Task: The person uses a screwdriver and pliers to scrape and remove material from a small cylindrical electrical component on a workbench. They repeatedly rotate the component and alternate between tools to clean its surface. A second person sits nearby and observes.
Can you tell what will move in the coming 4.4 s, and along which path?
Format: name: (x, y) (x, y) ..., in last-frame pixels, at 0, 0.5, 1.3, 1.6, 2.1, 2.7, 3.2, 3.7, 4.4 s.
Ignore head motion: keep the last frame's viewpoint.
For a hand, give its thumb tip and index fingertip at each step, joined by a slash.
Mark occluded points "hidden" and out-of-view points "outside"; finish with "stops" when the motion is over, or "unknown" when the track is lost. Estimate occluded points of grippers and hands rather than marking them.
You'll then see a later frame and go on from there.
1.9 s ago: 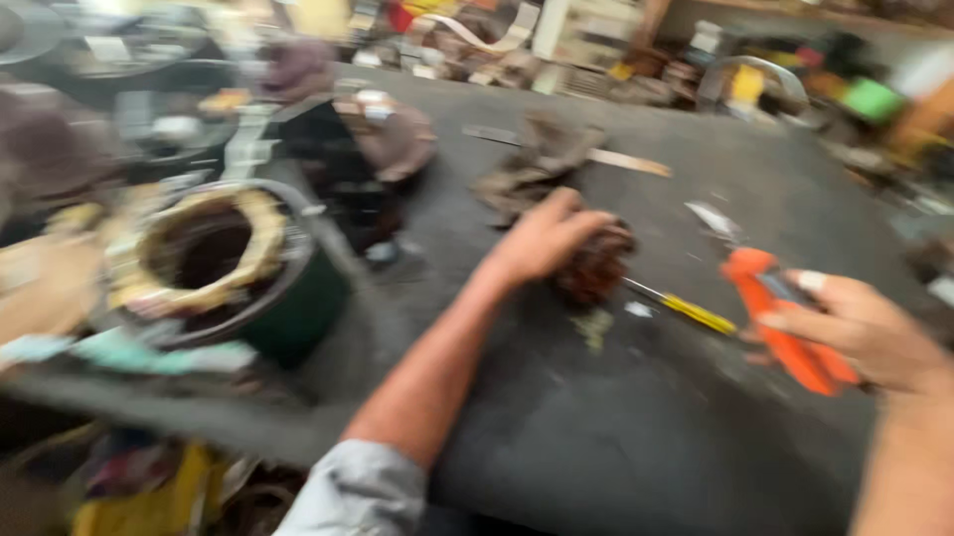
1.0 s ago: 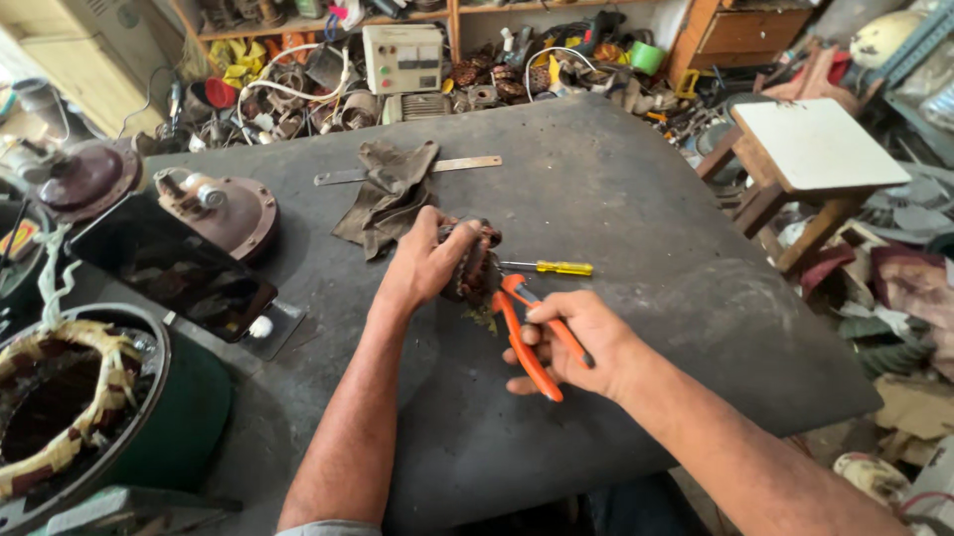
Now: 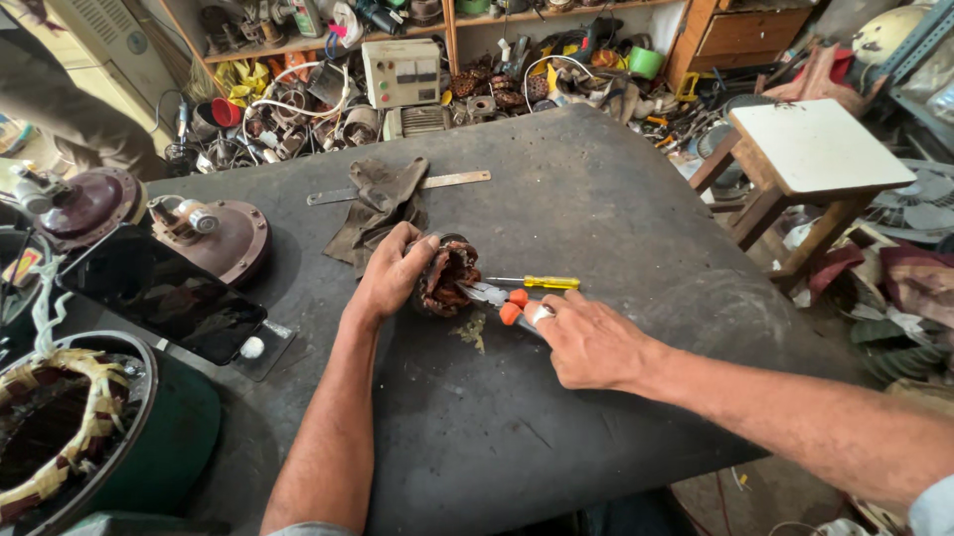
orange-handled pliers: (516, 307) (568, 286) (576, 234) stops
left hand: (430, 242)/(424, 252) (444, 246)/(430, 248) (460, 251)/(438, 241) (448, 256)/(430, 248) (452, 262)/(428, 257) (438, 268)/(434, 254) (452, 262)/(445, 259) (437, 258)/(421, 239) (463, 266)/(451, 253)
right hand: (560, 341)/(531, 310) (619, 323)/(597, 289) (476, 309)/(484, 287) (470, 313)/(477, 290) (467, 312)/(475, 296) (469, 303)/(470, 282) (455, 300)/(464, 290) (459, 294)/(467, 281) (532, 288)/(530, 271)

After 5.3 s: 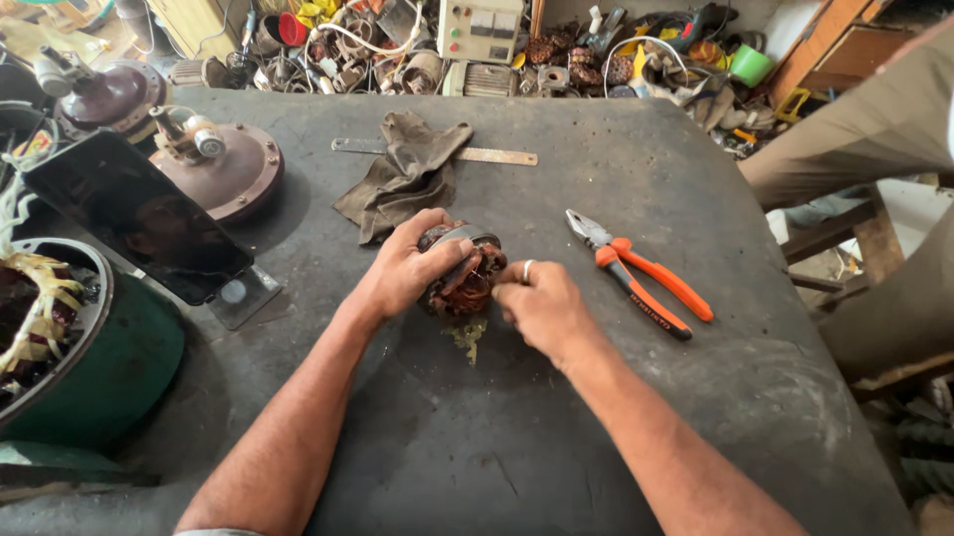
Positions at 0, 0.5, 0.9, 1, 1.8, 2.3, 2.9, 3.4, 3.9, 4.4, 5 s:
small cylindrical motor stator with copper windings: (461, 271) (472, 278) (447, 271) (445, 266) (408, 233) (412, 236) (411, 232) (412, 235) (423, 245) (434, 242) (439, 232)
orange-handled pliers: (620, 259) (620, 259) (620, 259) (618, 258) (468, 294) (472, 292) (466, 285) (468, 284) (473, 292) (499, 278) (496, 258)
yellow-handled screwdriver: (530, 294) (520, 293) (549, 321) stops
left hand: (463, 246)/(459, 236) (475, 255)/(464, 238) (420, 228)/(426, 239) (419, 222)/(423, 238) (371, 193)/(390, 201) (381, 199)/(388, 208) (382, 196)/(390, 205) (394, 198)/(391, 212) (420, 195)/(415, 219) (442, 192)/(425, 212) (438, 178)/(433, 203)
right hand: (497, 291)/(490, 290) (520, 300)/(513, 287) (603, 286)/(612, 262) (620, 295)/(636, 271) (530, 306)/(489, 291) (538, 300)/(499, 297) (527, 299)/(481, 288) (512, 304)/(499, 302) (496, 340)/(502, 302) (536, 317)/(533, 285) (543, 279)/(515, 225)

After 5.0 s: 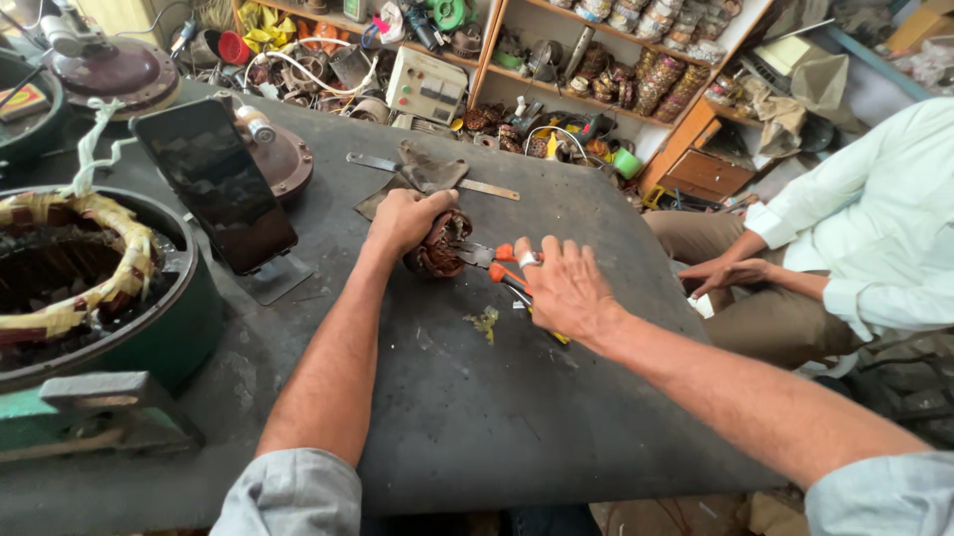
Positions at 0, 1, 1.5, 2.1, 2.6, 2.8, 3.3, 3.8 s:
small cylindrical motor stator with copper windings: (440, 244) (439, 257) (429, 256) (388, 268) (407, 299) (406, 297) (405, 292) (441, 286)
orange-handled pliers: (504, 264) (469, 281) (530, 290) (573, 266) stops
yellow-handled screwdriver: (540, 319) (540, 319) (540, 319) (540, 319) (540, 319) (540, 319) (527, 307) (529, 292)
left hand: (451, 197)/(432, 221) (470, 228)/(442, 232) (450, 224)/(424, 226) (401, 251)/(380, 242) (424, 262)/(398, 267) (429, 264)/(402, 267) (420, 244)/(420, 258) (458, 248)/(453, 262)
right hand: (539, 282)/(522, 238) (488, 329)/(485, 308) (555, 337)/(552, 319) (626, 236)/(723, 210) (549, 256)/(547, 252) (512, 305)/(513, 287) (507, 321)/(502, 293) (524, 302)/(515, 285)

